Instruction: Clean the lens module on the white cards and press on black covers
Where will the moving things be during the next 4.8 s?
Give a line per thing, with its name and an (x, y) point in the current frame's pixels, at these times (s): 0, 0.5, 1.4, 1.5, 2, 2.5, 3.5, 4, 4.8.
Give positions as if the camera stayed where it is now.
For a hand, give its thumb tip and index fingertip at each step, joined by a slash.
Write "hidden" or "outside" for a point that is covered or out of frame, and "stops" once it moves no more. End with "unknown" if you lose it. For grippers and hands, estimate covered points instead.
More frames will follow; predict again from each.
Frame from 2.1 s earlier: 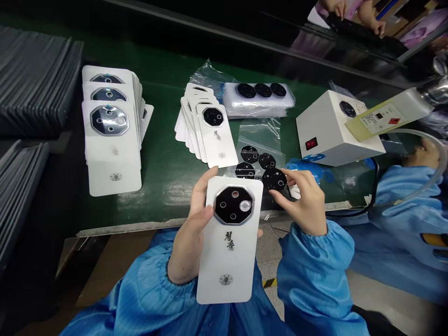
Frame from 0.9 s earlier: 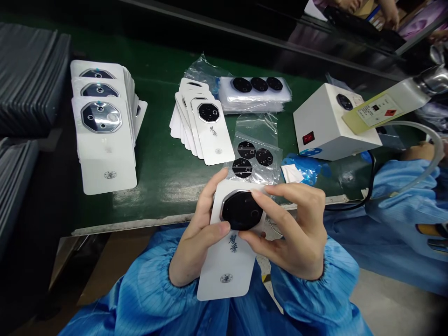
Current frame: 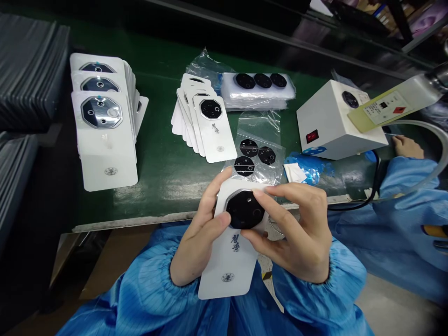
white phone back card: (233, 240) (234, 241) (235, 244) (235, 244) (236, 246) (235, 248) (249, 245) (254, 247) (258, 248)
black lens cover: (245, 209) (245, 210) (245, 215) (246, 215) (247, 218) (244, 217) (257, 212) (263, 213) (263, 212)
left hand: (229, 205)/(228, 170) (230, 205)/(228, 171) (231, 210)/(230, 174) (231, 211)/(230, 175) (228, 210)/(228, 177) (227, 209)/(227, 177) (238, 208)/(235, 163) (243, 210)/(237, 163) (249, 214)/(236, 159)
right hand: (243, 223)/(256, 196) (243, 222)/(256, 195) (244, 228)/(255, 200) (244, 229)/(256, 199) (246, 234)/(264, 204) (245, 230)/(259, 206) (262, 224)/(270, 205) (270, 227)/(280, 205) (268, 230)/(281, 198)

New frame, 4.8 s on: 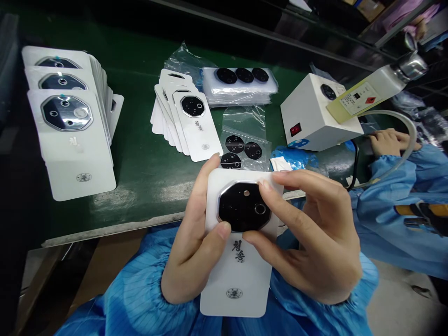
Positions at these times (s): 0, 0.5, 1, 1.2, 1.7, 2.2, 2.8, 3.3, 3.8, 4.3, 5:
black lens cover: (244, 206) (244, 208) (245, 210) (245, 210) (243, 210) (242, 208) (237, 209) (244, 215) (239, 214) (242, 218) (234, 215)
left hand: (231, 210)/(214, 155) (229, 213)/(213, 155) (228, 218)/(214, 159) (229, 217)/(214, 160) (230, 221)/(212, 161) (230, 217)/(211, 158) (229, 218)/(205, 161) (229, 221)/(233, 191) (230, 227)/(230, 239) (236, 233)/(236, 248) (224, 234)/(244, 229)
right hand: (250, 224)/(260, 191) (250, 224)/(261, 194) (253, 224)/(259, 200) (251, 226)/(258, 199) (249, 231)/(257, 197) (257, 227)/(255, 195) (266, 216)/(271, 180) (262, 201)/(268, 215) (285, 201)/(267, 216) (266, 211)/(272, 223) (257, 228)/(255, 235)

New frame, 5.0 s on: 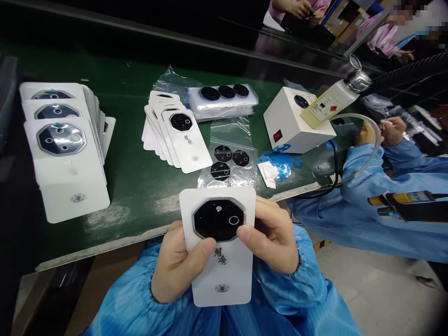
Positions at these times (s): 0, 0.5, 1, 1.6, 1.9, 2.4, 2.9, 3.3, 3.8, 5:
white phone back card: (220, 248) (222, 249) (222, 254) (224, 251) (223, 249) (218, 244) (185, 262) (191, 162) (188, 142) (162, 134)
black lens cover: (218, 219) (220, 219) (215, 208) (217, 215) (217, 214) (211, 213) (172, 236) (174, 135) (177, 124) (160, 114)
white phone back card: (70, 171) (70, 171) (70, 171) (70, 171) (70, 171) (70, 171) (70, 171) (70, 171) (2, 164) (160, 226)
blue-tinted protective film: (61, 139) (61, 139) (61, 139) (61, 139) (61, 139) (61, 139) (61, 139) (61, 139) outside (159, 168)
left hand: (211, 237)/(228, 231) (216, 237)/(225, 245) (220, 222)/(226, 238) (220, 238)/(233, 244) (218, 237)/(226, 253) (213, 231)/(212, 249) (173, 210)/(158, 239) (101, 184)/(90, 166) (88, 181)/(77, 165) (178, 191)/(162, 165)
right hand: (237, 229)/(237, 236) (238, 227)/(242, 236) (231, 223)/(236, 242) (226, 236)/(241, 246) (225, 234)/(240, 245) (229, 214)/(239, 239) (184, 223)/(203, 236) (188, 146)/(190, 147) (181, 177)/(187, 141) (197, 174)/(196, 139)

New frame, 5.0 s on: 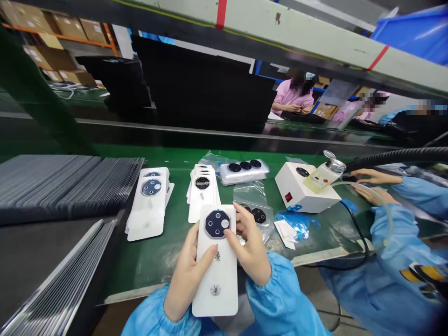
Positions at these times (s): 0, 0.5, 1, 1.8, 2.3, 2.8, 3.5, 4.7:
white phone back card: (216, 259) (234, 263) (241, 267) (241, 268) (242, 267) (239, 274) (231, 264) (229, 263)
blue-tinted protective film: (218, 224) (235, 233) (247, 244) (247, 244) (248, 247) (248, 244) (261, 284) (282, 222)
left hand: (215, 241)/(203, 219) (230, 248)/(224, 228) (237, 260)/(236, 238) (236, 259)/(237, 237) (237, 264)/(243, 239) (239, 257)/(238, 235) (233, 246)/(225, 226) (235, 244)/(223, 226)
right hand: (228, 228)/(230, 205) (238, 243)/(234, 226) (260, 230)/(260, 233) (259, 233)/(259, 231) (260, 235)/(259, 241) (258, 243)/(257, 250) (269, 282)/(272, 283) (273, 224)/(276, 223)

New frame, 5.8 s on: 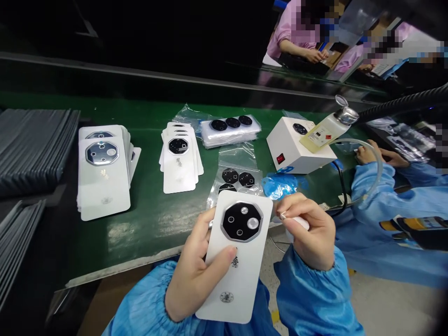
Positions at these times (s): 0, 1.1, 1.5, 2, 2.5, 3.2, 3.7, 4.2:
white phone back card: (234, 257) (234, 239) (232, 238) (232, 244) (232, 258) (360, 258) (302, 259) (238, 236)
small white cleaning cloth: (298, 224) (253, 231) (251, 232) (261, 240) (278, 256) (311, 335) (266, 312) (256, 299)
left hand: (239, 238)/(227, 210) (230, 238)/(229, 205) (228, 239)/(231, 206) (229, 242)/(228, 208) (232, 243)/(226, 211) (381, 244)/(374, 236) (315, 244)/(311, 230) (229, 227)/(229, 210)
right hand: (283, 219)/(287, 219) (242, 226)/(244, 224) (241, 223)/(241, 223) (251, 228)/(252, 236) (271, 243)/(273, 254) (289, 323)/(289, 334) (252, 316)/(247, 318) (253, 308)/(253, 332)

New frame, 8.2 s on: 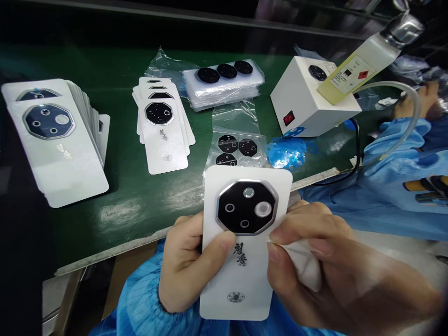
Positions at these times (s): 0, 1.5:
white phone back card: (242, 245) (246, 229)
small white cleaning cloth: (303, 262) (281, 245)
left hand: (231, 233)/(231, 253) (242, 232)/(233, 259)
right hand: (276, 245)/(279, 245) (258, 223)/(255, 237)

